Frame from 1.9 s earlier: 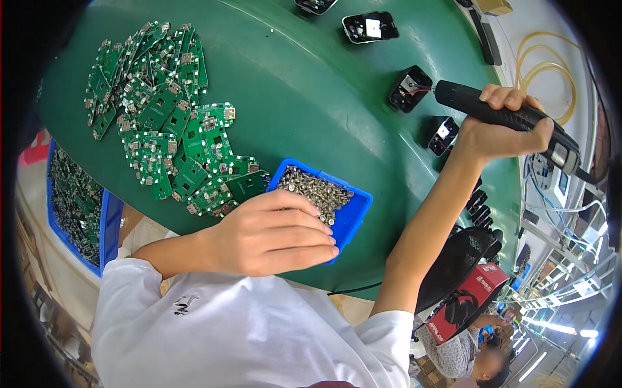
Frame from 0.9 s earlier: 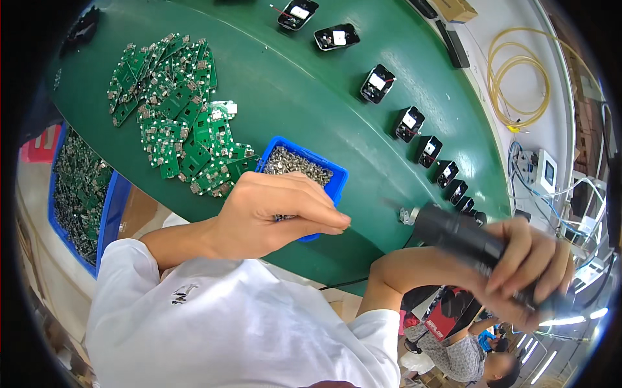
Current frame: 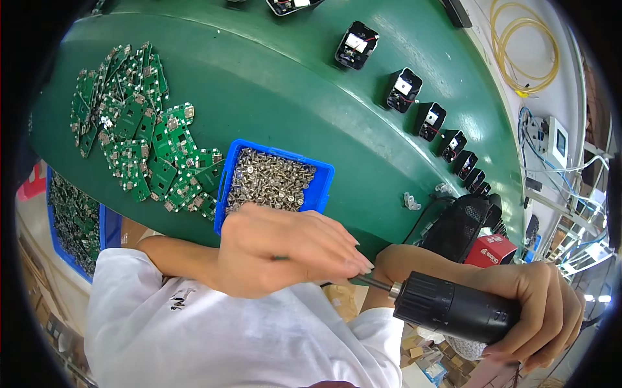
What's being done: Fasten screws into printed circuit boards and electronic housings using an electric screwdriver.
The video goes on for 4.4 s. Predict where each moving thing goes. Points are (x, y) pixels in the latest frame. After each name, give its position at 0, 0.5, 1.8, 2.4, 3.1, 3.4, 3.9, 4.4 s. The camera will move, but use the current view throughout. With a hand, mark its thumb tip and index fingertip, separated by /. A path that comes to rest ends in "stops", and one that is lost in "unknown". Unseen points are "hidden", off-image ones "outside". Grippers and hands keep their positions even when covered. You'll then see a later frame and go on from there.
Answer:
black electric screwdriver: (466, 312) (519, 168) (471, 100) (494, 249) (466, 303) (466, 298) (458, 279) (500, 123)
black plastic housing: (403, 89) (403, 89) (388, 81) (356, 48) stops
left hand: (339, 279)/(349, 273) (300, 219)/(296, 200) (289, 207)/(286, 200) (307, 247)/(312, 240) (330, 292)/(341, 271) (336, 284)/(345, 266) (340, 244)/(343, 225) (289, 210)/(282, 204)
right hand: (550, 346)/(548, 352) (579, 259)/(572, 191) (542, 132)/(492, 79) (576, 300)/(570, 284) (550, 337)/(543, 349) (553, 349)/(549, 349) (562, 341)/(557, 328) (554, 145)/(528, 100)

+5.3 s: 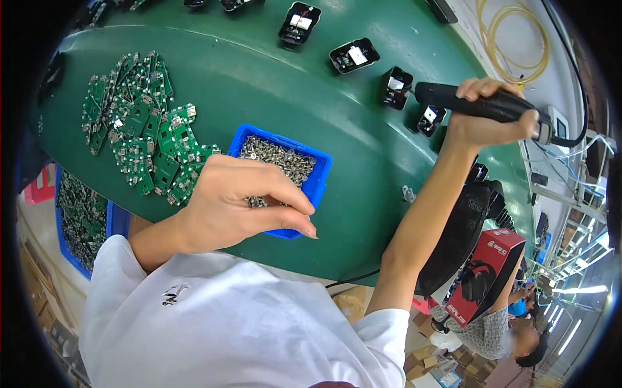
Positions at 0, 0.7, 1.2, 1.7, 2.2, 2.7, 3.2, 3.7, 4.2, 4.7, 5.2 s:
black electric screwdriver: (483, 105) (462, 315) (459, 304) (442, 283) (431, 273) (497, 273) (496, 271) (492, 281) (488, 285) (492, 266) (493, 268)
green circuit board: (180, 116) (180, 116) (180, 116) (180, 116) (180, 116) (201, 107) (226, 98) outside (278, 1) (269, 7) (269, 7)
green circuit board: (184, 141) (184, 141) (184, 141) (184, 141) (184, 141) (184, 141) (184, 141) (184, 141) (184, 141) (199, 144) (229, 101)
left hand: (300, 230)/(303, 215) (337, 302)/(347, 275) (340, 286)/(338, 266) (343, 256)/(341, 256) (333, 226)/(331, 207) (197, 109)/(198, 95) (224, 116)/(221, 113) outside (263, 12)/(266, 5) (194, 124)/(188, 119) (217, 86)/(221, 76)
right hand: (543, 132)/(506, 88) (553, 342)/(540, 363) (563, 339)/(538, 352) (556, 341)/(539, 337) (555, 358)/(539, 358) (543, 316)/(534, 320) (543, 324)/(536, 325) (530, 376)/(536, 353) (521, 384)/(533, 357) (534, 357)/(540, 336) (522, 364)/(532, 346)

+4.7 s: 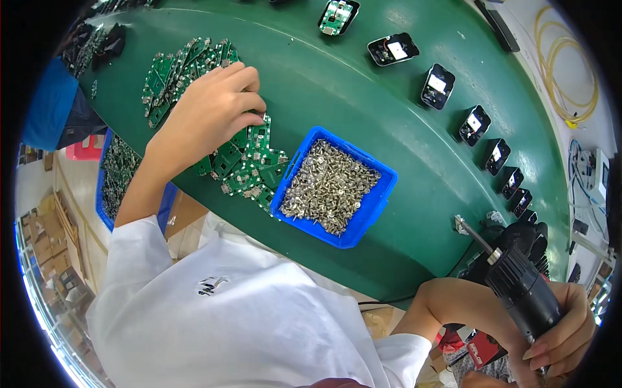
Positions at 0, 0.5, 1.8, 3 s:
green circuit board: (259, 134) (295, 95) (367, 38) (367, 38)
green circuit board: (270, 161) (270, 161) (270, 161) (357, 78)
left hand: (256, 115)/(251, 109) (283, 82)/(288, 73) (313, 84)/(308, 76) (330, 82)/(331, 72)

